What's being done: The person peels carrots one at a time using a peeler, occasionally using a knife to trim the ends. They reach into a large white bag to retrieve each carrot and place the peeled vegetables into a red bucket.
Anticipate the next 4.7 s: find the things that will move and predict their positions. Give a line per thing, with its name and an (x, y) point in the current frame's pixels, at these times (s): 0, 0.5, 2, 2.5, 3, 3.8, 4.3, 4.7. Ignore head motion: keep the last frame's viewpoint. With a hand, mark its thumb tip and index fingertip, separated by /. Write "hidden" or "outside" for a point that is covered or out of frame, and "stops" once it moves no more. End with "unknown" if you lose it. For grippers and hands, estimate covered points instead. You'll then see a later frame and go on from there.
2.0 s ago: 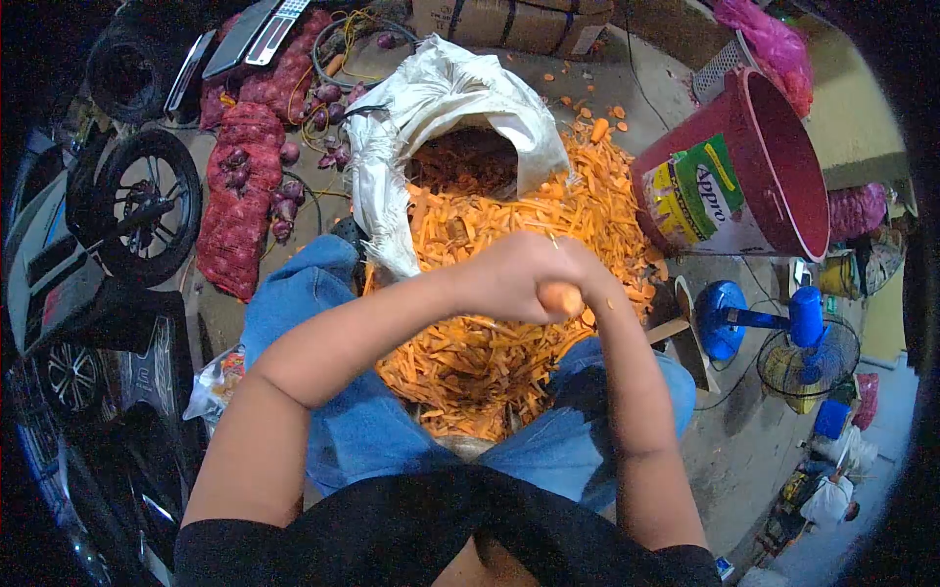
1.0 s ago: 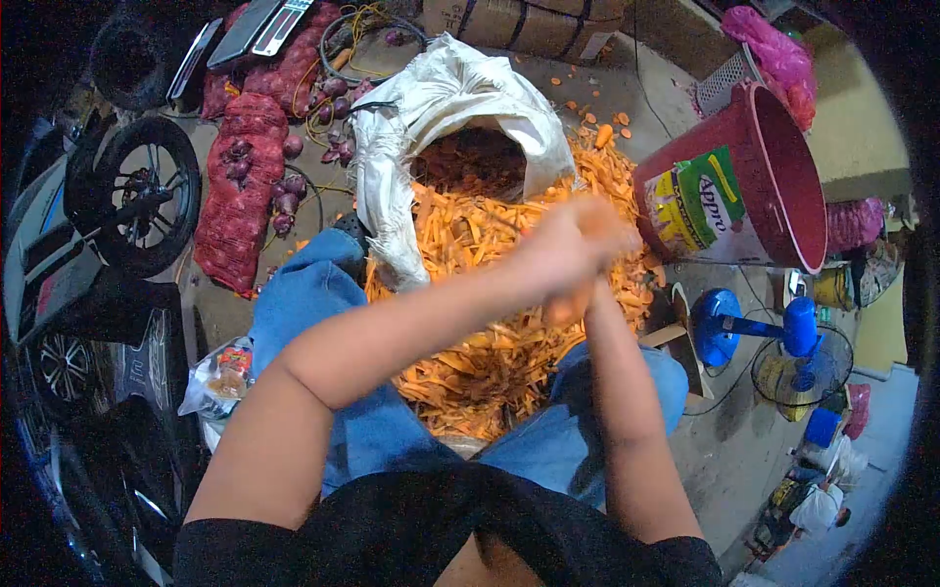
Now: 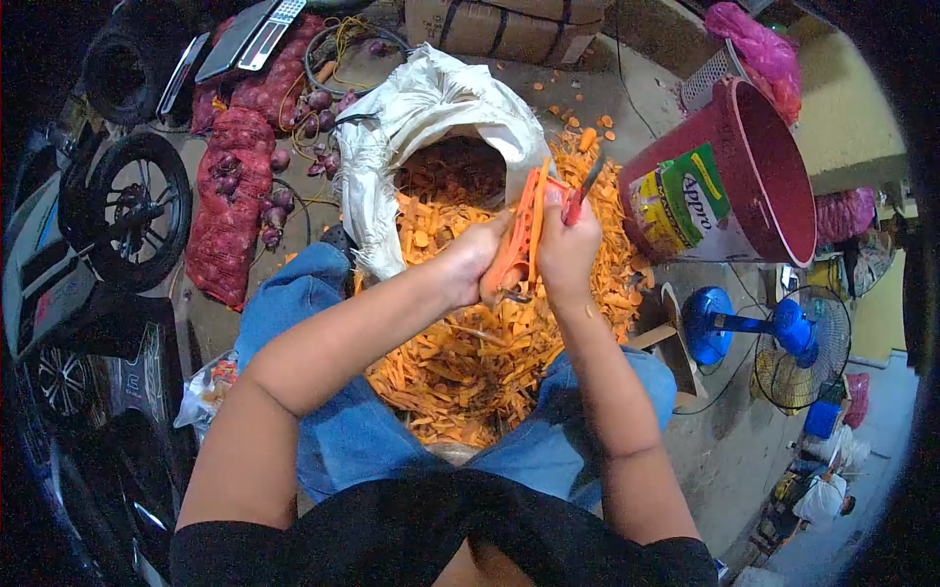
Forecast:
large orange carrot: (507, 264) (503, 268) (513, 281) (503, 278) (504, 283) (506, 262) (507, 271) (518, 289)
orange plastic peeler: (523, 227) (617, 201) (556, 213) (515, 241) (516, 242) (618, 192) (623, 192) (601, 198)
red-handled knife: (580, 194) (676, 197) (605, 194) (569, 206) (565, 210) (685, 191) (687, 188) (649, 186)
left hand: (507, 215)/(534, 227) (514, 232)/(533, 257) (524, 252)/(539, 274) (520, 223)/(541, 246) (512, 221)/(538, 244) (517, 224)/(536, 247) (513, 227)/(534, 251) (531, 248)/(547, 274)
right hand: (553, 189)/(546, 198) (642, 187)/(631, 185) (594, 178)/(595, 181) (544, 195)/(545, 200) (549, 197)/(555, 190) (647, 176)/(637, 174) (652, 173)/(642, 174) (633, 175)/(627, 173)

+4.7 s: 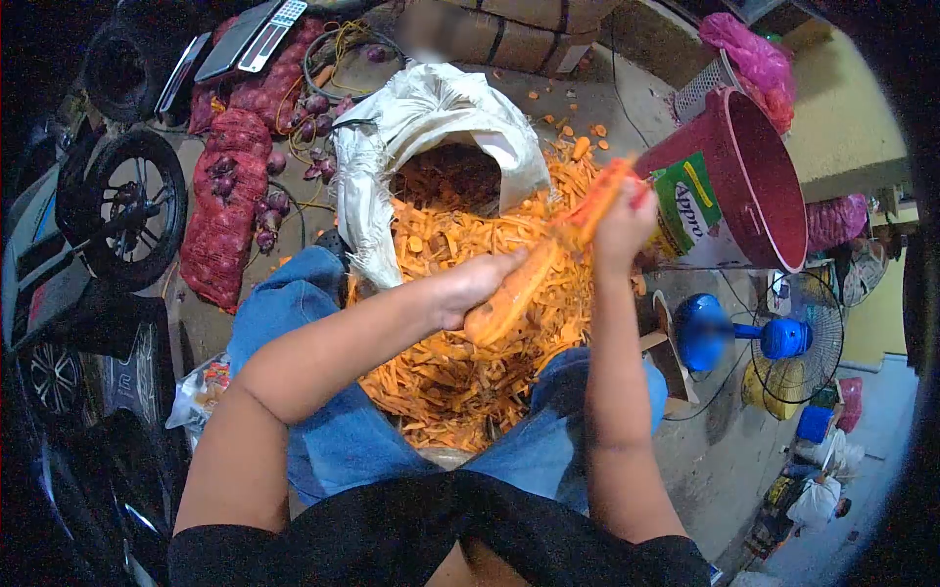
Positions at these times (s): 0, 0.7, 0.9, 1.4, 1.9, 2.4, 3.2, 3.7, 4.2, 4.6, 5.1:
large orange carrot: (513, 292) (501, 257) (496, 285) (494, 285) (504, 255) (517, 280) (497, 283) (497, 285) (498, 278) (517, 277) (497, 264)
orange plastic peeler: (595, 204) (607, 200) (510, 239) (507, 242) (581, 210) (615, 197) (522, 236) (517, 241) (520, 236) (595, 198) (577, 199)
red-handled knife: (642, 192) (674, 192) (558, 210) (563, 220) (651, 196) (678, 195) (582, 209) (574, 214) (583, 214) (647, 191) (644, 192)
left hand: (526, 252)/(541, 278) (502, 224)/(525, 244) (507, 223)/(531, 237) (510, 221)/(537, 241) (508, 225)/(532, 246) (525, 246)/(543, 271) (509, 226)/(536, 244) (516, 231)/(540, 252) (515, 230)/(537, 246) (521, 240)/(538, 264) (500, 235)/(522, 253)
right hand: (626, 182)/(620, 180) (637, 177)/(624, 178) (548, 193)/(547, 194) (549, 202)/(549, 199) (613, 182)/(600, 180) (649, 181)/(639, 186) (567, 191)/(564, 192) (565, 192)/(563, 192) (584, 187)/(571, 190) (631, 182)/(624, 181) (612, 177)/(610, 175)

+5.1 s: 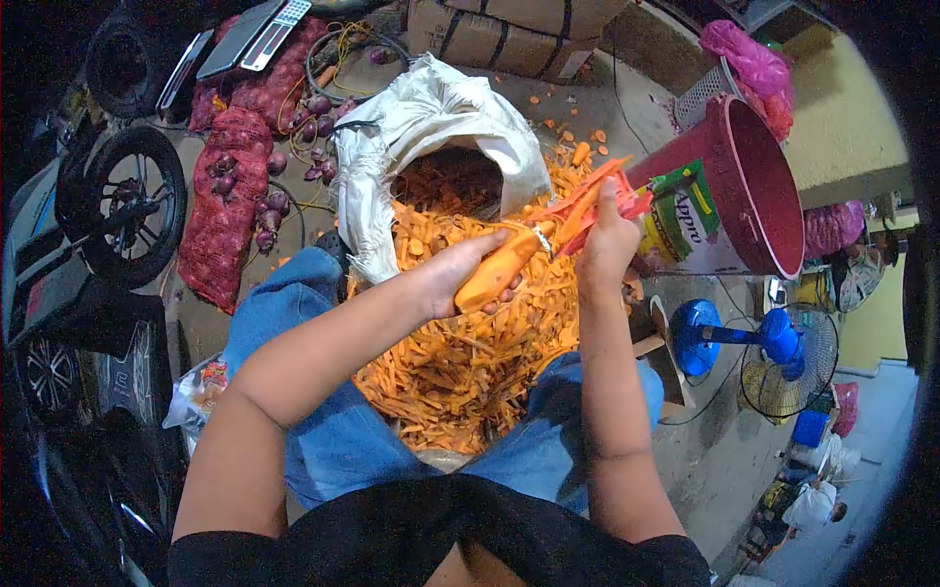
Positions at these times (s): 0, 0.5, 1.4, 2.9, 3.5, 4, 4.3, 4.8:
large orange carrot: (501, 269) (516, 282) (507, 278) (516, 215) (498, 197) (517, 239) (501, 213) (501, 196)
orange plastic peeler: (580, 205) (648, 206) (536, 235) (554, 271) (516, 276) (546, 252) (540, 255) (528, 274)
red-handled knife: (646, 200) (691, 221) (594, 216) (557, 225) (539, 206) (587, 191) (548, 205) (519, 225)
left hand: (504, 240)/(525, 258) (516, 256)/(536, 282) (517, 232)/(544, 247) (507, 239)/(500, 217) (520, 200)/(512, 178) (498, 264)/(502, 227) (510, 242)/(501, 211) (499, 235)/(492, 210)
right hand: (615, 185)/(613, 182) (672, 200)/(670, 203) (569, 199)/(571, 202) (564, 243)/(568, 229) (511, 218)/(497, 214) (555, 201)/(550, 199) (552, 223)/(567, 212) (541, 235)/(555, 226)

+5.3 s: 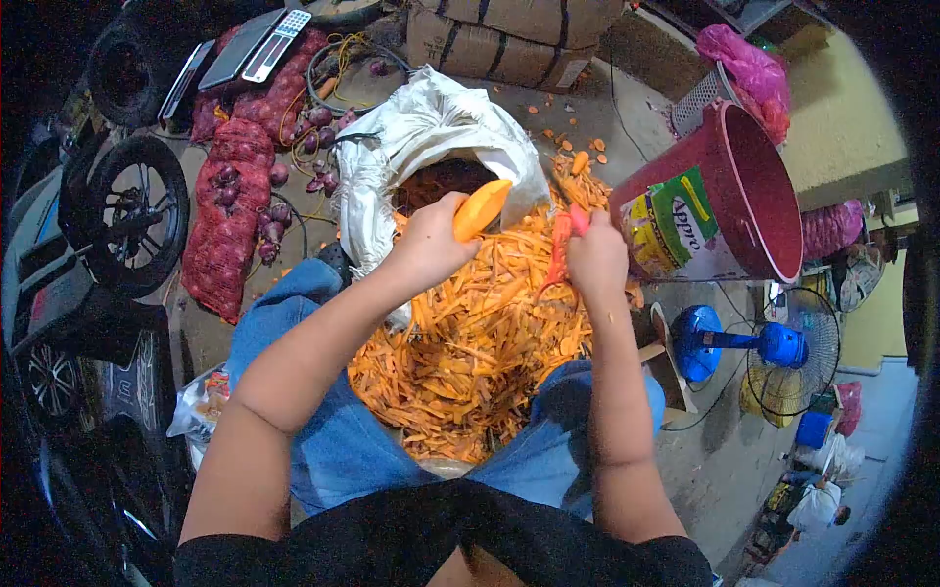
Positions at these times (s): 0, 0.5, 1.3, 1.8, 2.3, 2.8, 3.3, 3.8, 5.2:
large orange carrot: (477, 211) (496, 211) (497, 214) (523, 227) (506, 222) (526, 249) (538, 262) hidden hidden
orange plastic peeler: (557, 257) (520, 300) (538, 273) (541, 290) (563, 262) (573, 280) (575, 284) (659, 247) (582, 215)
red-handled knife: (573, 210) (510, 247) (550, 222) (554, 237) (606, 217) (592, 229) (603, 227) (720, 232) (614, 188)
left hand: (477, 242)/(466, 202) (491, 246)/(485, 217) (508, 245)/(497, 228) (527, 260)/(522, 241) (508, 253)/(503, 216) (511, 219)/(516, 223) (487, 203)/(484, 204) (481, 198)/(474, 194) (459, 170)/(452, 167)
right hand: (572, 226)/(592, 230) (527, 263)/(543, 254) (549, 241)/(560, 244) (545, 249)/(560, 246) (571, 214)/(553, 213) (567, 238)/(554, 238) (571, 240)/(566, 242) (698, 220)/(685, 206) (591, 188)/(589, 200)

